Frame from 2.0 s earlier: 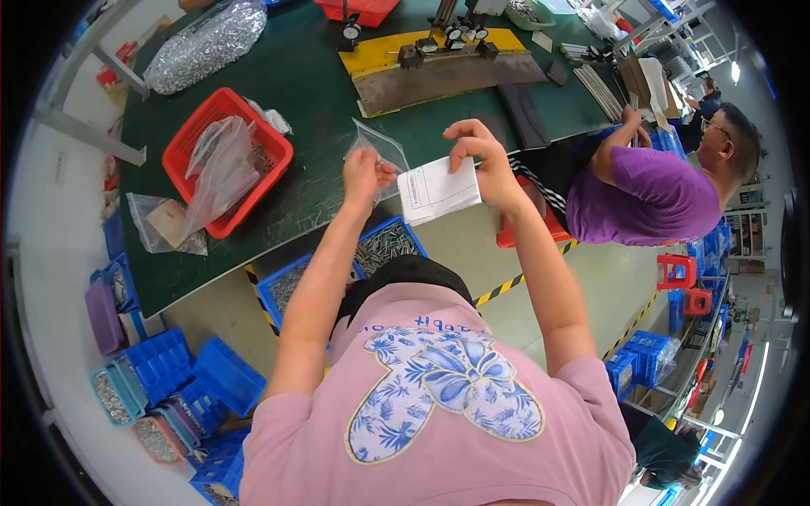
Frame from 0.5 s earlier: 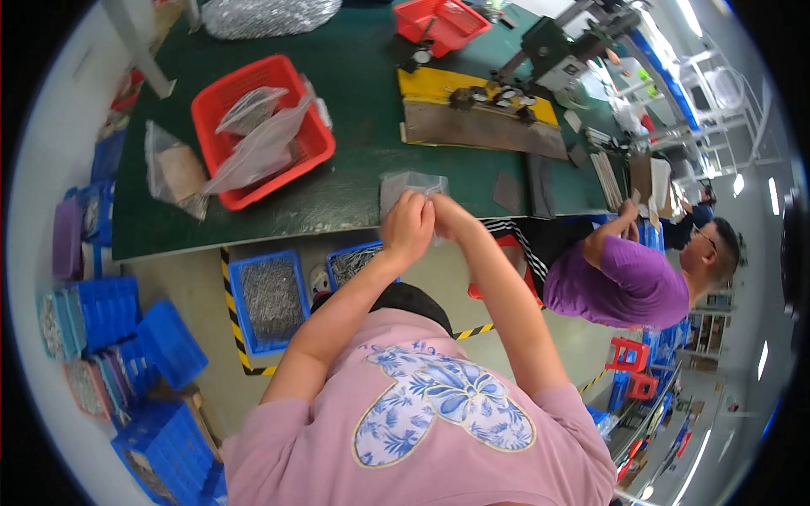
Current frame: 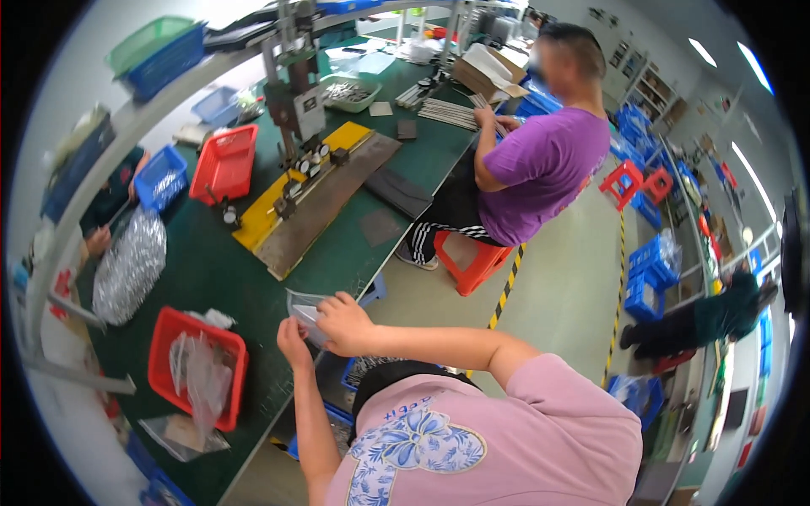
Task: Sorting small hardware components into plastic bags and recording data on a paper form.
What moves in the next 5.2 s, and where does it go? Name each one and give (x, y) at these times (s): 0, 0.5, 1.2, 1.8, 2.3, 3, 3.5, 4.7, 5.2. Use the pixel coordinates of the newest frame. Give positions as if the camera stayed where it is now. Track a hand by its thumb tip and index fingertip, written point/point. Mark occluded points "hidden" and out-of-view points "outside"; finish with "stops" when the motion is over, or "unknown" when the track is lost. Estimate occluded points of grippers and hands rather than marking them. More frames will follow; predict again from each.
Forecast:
clear plastic zip bag: (308, 316) (322, 325) (453, 328) (477, 331) (492, 338) (493, 337) (490, 338) (128, 336) (205, 379)
folded white paper form: (310, 318) (322, 329) (446, 331) (465, 337) (483, 343) (484, 342) (482, 342) (138, 321) (226, 369)
left hand: (289, 320)/(296, 324) (293, 316)/(295, 312) (413, 335)/(412, 335) (471, 335)/(467, 335) (489, 335)/(486, 336) (478, 345)/(474, 346) (474, 345)/(470, 345) (303, 451)/(296, 445) (293, 471)/(288, 466)
right hand: (325, 338)/(321, 324) (353, 333)/(344, 332) (482, 308)/(482, 300) (481, 332)/(483, 326) (511, 316)/(518, 311) (535, 314)/(541, 309) (529, 315)/(535, 311) (156, 295)/(159, 294) (192, 311)/(192, 305)

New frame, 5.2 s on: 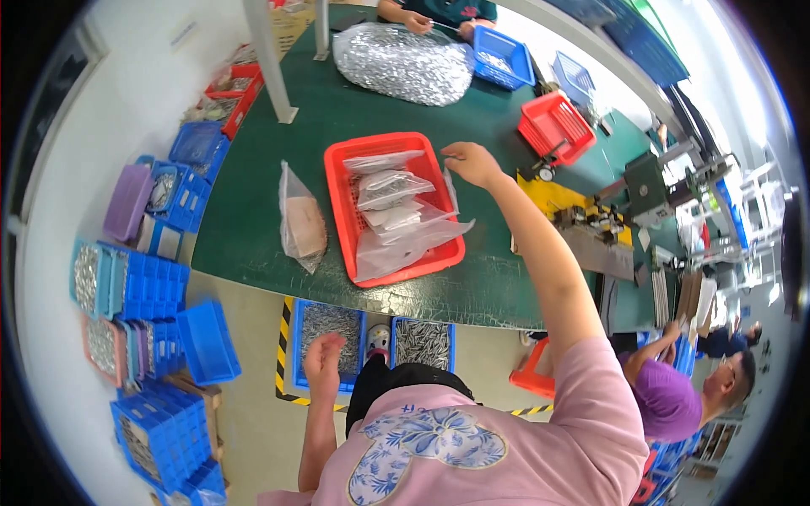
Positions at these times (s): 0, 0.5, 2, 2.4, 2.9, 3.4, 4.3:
left hand: (335, 344)/(337, 335) (396, 312)/(398, 312) outside outside outside (680, 498)/(677, 504) (683, 501)/(683, 504)
right hand: (445, 163)/(445, 158) (446, 289)/(442, 289) (414, 491)/(409, 487) (464, 499)/(459, 495) outside (524, 494)/(520, 492) outside

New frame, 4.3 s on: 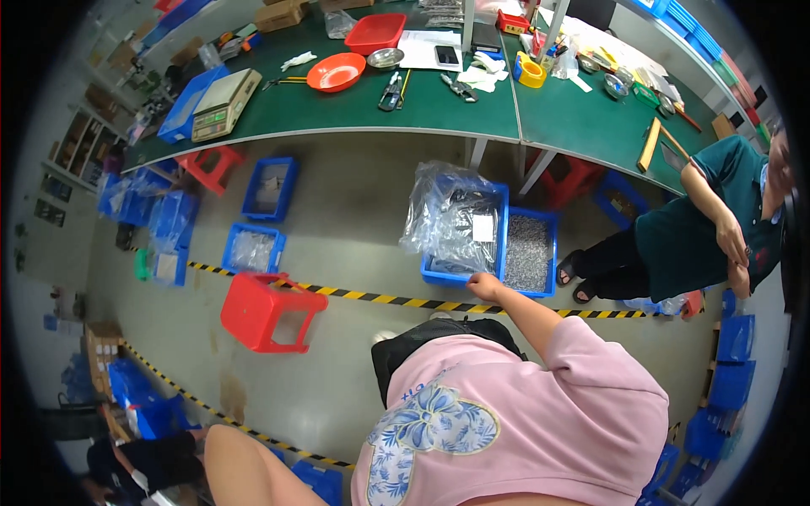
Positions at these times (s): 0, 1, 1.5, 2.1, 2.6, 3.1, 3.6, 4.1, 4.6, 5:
white work glove: (481, 75) (481, 75) (522, 48) (529, 56) stops
bunch of green and white paper slips: (482, 83) (482, 83) (482, 83) (492, 81) (481, 89) (476, 91) (498, 95) (495, 97) (386, 97) (375, 109)
left hand: outside (255, 137)/(256, 130) (301, 145)/(304, 143) (312, 147)/(315, 147) (313, 154)/(317, 152) (314, 162)/(318, 159) (317, 163)/(322, 161) (324, 164)/(326, 163) (377, 111)/(375, 107) (367, 115)/(366, 118)
right hand: (470, 287)/(470, 286) (505, 112)/(507, 119) (537, 64)/(544, 68) (506, 94)/(509, 96) (478, 103)/(507, 107) (479, 108)/(494, 107) (498, 102)/(507, 105) (497, 102)/(515, 95) (389, 105)/(398, 98) (391, 112)/(397, 113)

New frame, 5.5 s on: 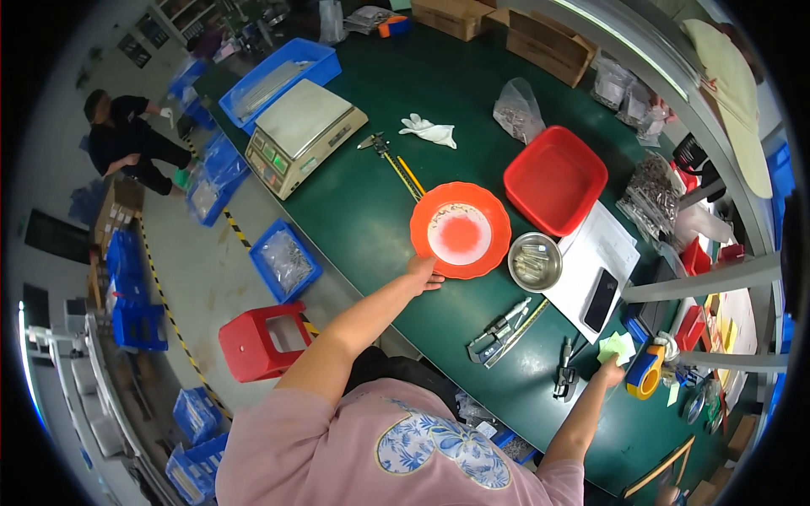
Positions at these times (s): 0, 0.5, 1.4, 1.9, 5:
orange plastic bowl: (459, 230) (324, 128) (275, 110) (275, 110) hidden
yellow pencil: (411, 175) (411, 175) (431, 179) (379, 193) (91, 143)
left hand: (438, 252)/(435, 257) (294, 159)/(300, 162) (253, 190)/(265, 197) (294, 310)/(302, 311) unknown
right hand: (615, 356)/(613, 367) (529, 297)/(537, 288) (450, 213)/(453, 214) (404, 217)/(408, 214) (100, 150)/(98, 149)

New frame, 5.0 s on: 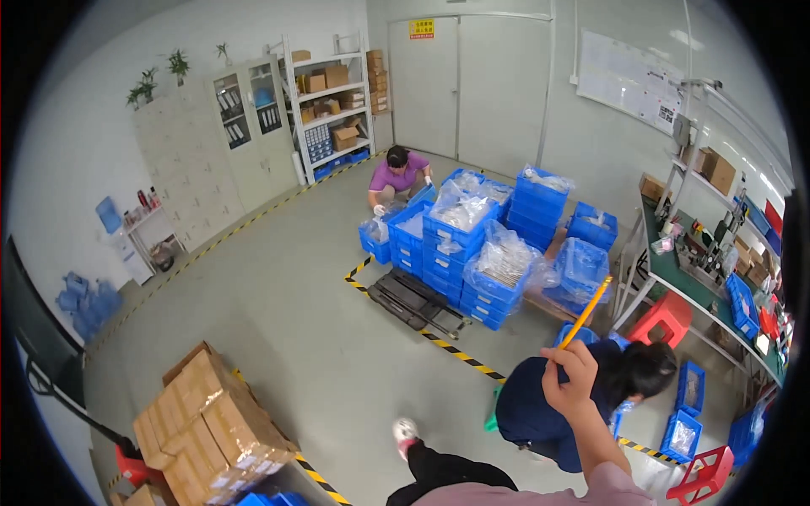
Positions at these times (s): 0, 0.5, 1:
yellow pencil: (583, 316) (226, 259) (181, 268)
right hand: (552, 359)/(546, 352) (249, 278)/(242, 276) (186, 258)/(185, 260)

